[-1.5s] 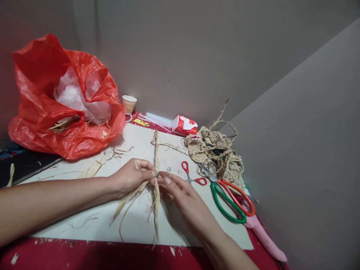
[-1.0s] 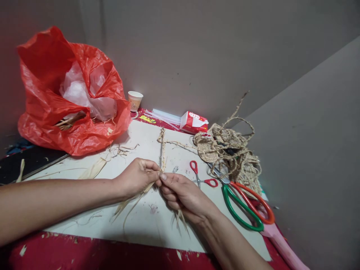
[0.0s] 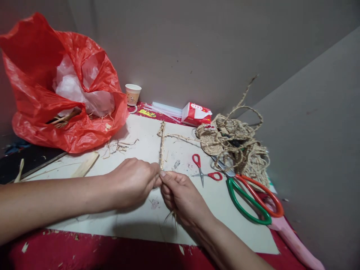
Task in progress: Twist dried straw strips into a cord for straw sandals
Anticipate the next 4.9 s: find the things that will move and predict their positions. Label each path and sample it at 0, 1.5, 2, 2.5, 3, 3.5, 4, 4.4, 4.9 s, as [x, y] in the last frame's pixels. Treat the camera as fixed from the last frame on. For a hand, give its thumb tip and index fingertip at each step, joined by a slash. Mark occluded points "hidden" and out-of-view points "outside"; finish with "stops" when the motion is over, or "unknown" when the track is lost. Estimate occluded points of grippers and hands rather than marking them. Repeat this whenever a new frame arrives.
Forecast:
twisted straw cord: [162, 155] [160, 155] [161, 155] [163, 156] [163, 154] [164, 154] [164, 154] [163, 155] [168, 151]
left hand: [156, 178]/[151, 183] [163, 174]/[160, 186] [164, 176]/[153, 182] [167, 177]/[161, 185] [172, 173]/[164, 185] [174, 176]/[169, 187] [158, 179]/[153, 187] [148, 223]/[154, 221] [162, 165]/[154, 171]
right hand: [160, 170]/[164, 187] [160, 176]/[161, 188] [164, 177]/[167, 192] [157, 193]/[153, 196] [173, 163]/[165, 171] [162, 168]/[174, 188] [160, 170]/[168, 189] [161, 171]/[162, 185] [166, 168]/[168, 183]

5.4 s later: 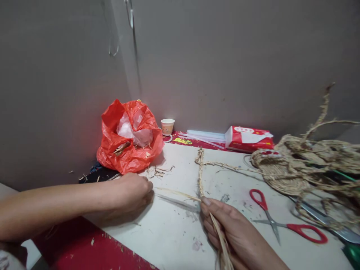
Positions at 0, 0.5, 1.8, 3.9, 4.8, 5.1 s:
twisted straw cord: [201, 180] [208, 177] [223, 175] [220, 174] [210, 177] [202, 180]
wide dried straw strip: [155, 204] [175, 230] [186, 207] hidden hidden hidden
thin dried straw strip: hidden hidden hidden [182, 221] [163, 217] [146, 216]
left hand: [146, 196]/[145, 199] [190, 208]/[181, 205] [178, 170]/[171, 171] unknown
right hand: [201, 200]/[206, 214] [209, 192]/[211, 209] [224, 186]/[220, 202] [222, 186]/[216, 202] [211, 190]/[207, 206] [204, 194]/[208, 213]

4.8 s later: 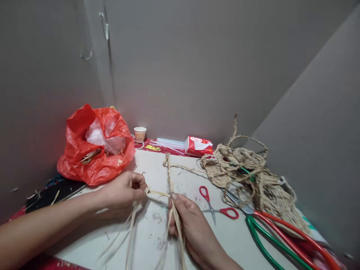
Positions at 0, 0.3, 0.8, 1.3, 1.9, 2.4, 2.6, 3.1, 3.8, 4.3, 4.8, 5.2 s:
twisted straw cord: [171, 181] [165, 184] [162, 184] [163, 185] [164, 185] [165, 184] [165, 183] [164, 183] [162, 183] [162, 184] [166, 182] [166, 183]
thin dried straw strip: [130, 225] [113, 228] [117, 228] [117, 228] [117, 228] [145, 220] [147, 217] [149, 200] [152, 202] [148, 194] [120, 229] [132, 222]
left hand: [147, 197]/[145, 198] [138, 196]/[145, 190] [162, 206]/[161, 211] [132, 184]/[136, 183] [159, 201]/[162, 207] [143, 221]/[141, 223] [145, 215]/[144, 221] [149, 202]/[151, 209] [161, 198]/[157, 200] [161, 203]/[159, 202] [139, 178]/[143, 177] [143, 225]/[144, 228]
right hand: [171, 192]/[169, 207] [167, 197]/[169, 213] [162, 201]/[166, 216] [164, 201]/[168, 214] [164, 201]/[167, 215] [165, 200]/[166, 214] [166, 199]/[167, 212] [165, 200]/[165, 211] [165, 199]/[167, 210] [164, 201]/[167, 213] [167, 200]/[171, 210] [168, 199]/[171, 211]

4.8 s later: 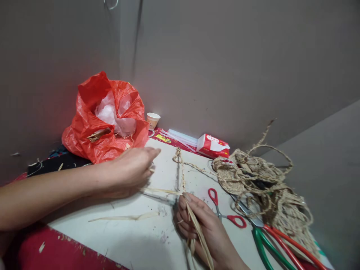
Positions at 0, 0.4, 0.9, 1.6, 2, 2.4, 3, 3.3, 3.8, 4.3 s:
twisted straw cord: [183, 178] [185, 180] [183, 180] [183, 179] [181, 179] [180, 179] [178, 178] [176, 180] [178, 183] [177, 183]
thin dried straw strip: [127, 218] [142, 214] [165, 208] [173, 197] [167, 193] [165, 192] [168, 196] hidden hidden hidden
left hand: [153, 168]/[156, 167] [150, 216]/[150, 220] [161, 202]/[163, 207] [170, 199]/[176, 201] [172, 198]/[173, 200] [173, 199]/[173, 199] [171, 200]/[170, 204] [167, 204]/[168, 209] [172, 200]/[170, 205] [174, 204]/[172, 205]
right hand: [184, 198]/[185, 209] [185, 198]/[187, 211] [184, 199]/[185, 211] [183, 196]/[183, 207] [181, 198]/[182, 210] [181, 198]/[183, 211] [181, 201]/[183, 213] [181, 202]/[187, 217] [174, 205]/[179, 218] [170, 207]/[178, 223]

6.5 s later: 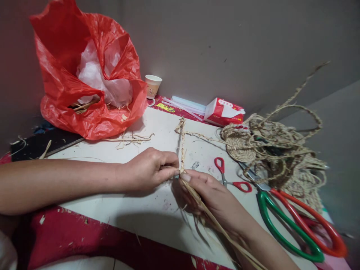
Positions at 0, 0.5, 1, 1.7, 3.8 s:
left hand: [177, 172]/[173, 178] [178, 178]/[172, 180] [171, 179]/[167, 181] [177, 179]/[175, 181] [172, 186]/[172, 187]
right hand: [179, 172]/[188, 192] [173, 180]/[178, 195] [179, 182]/[187, 199] [179, 195]/[171, 192] [175, 175]/[178, 193]

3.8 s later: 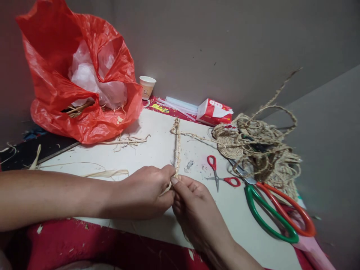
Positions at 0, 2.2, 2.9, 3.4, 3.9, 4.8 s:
twisted straw cord: [178, 154] [177, 154] [180, 152] [185, 153] stops
wide dried straw strip: [107, 174] [107, 174] [107, 174] [107, 174] [119, 171] [178, 157]
left hand: [170, 186]/[170, 188] [182, 183]/[169, 186] [181, 179]/[168, 184] [143, 137]/[139, 144] [112, 170]/[114, 173] [180, 153]/[179, 150]
right hand: [172, 176]/[176, 193] [183, 218]/[185, 240] [178, 173]/[188, 192] [187, 173]/[198, 192] [189, 174]/[198, 191] [185, 171]/[190, 191]

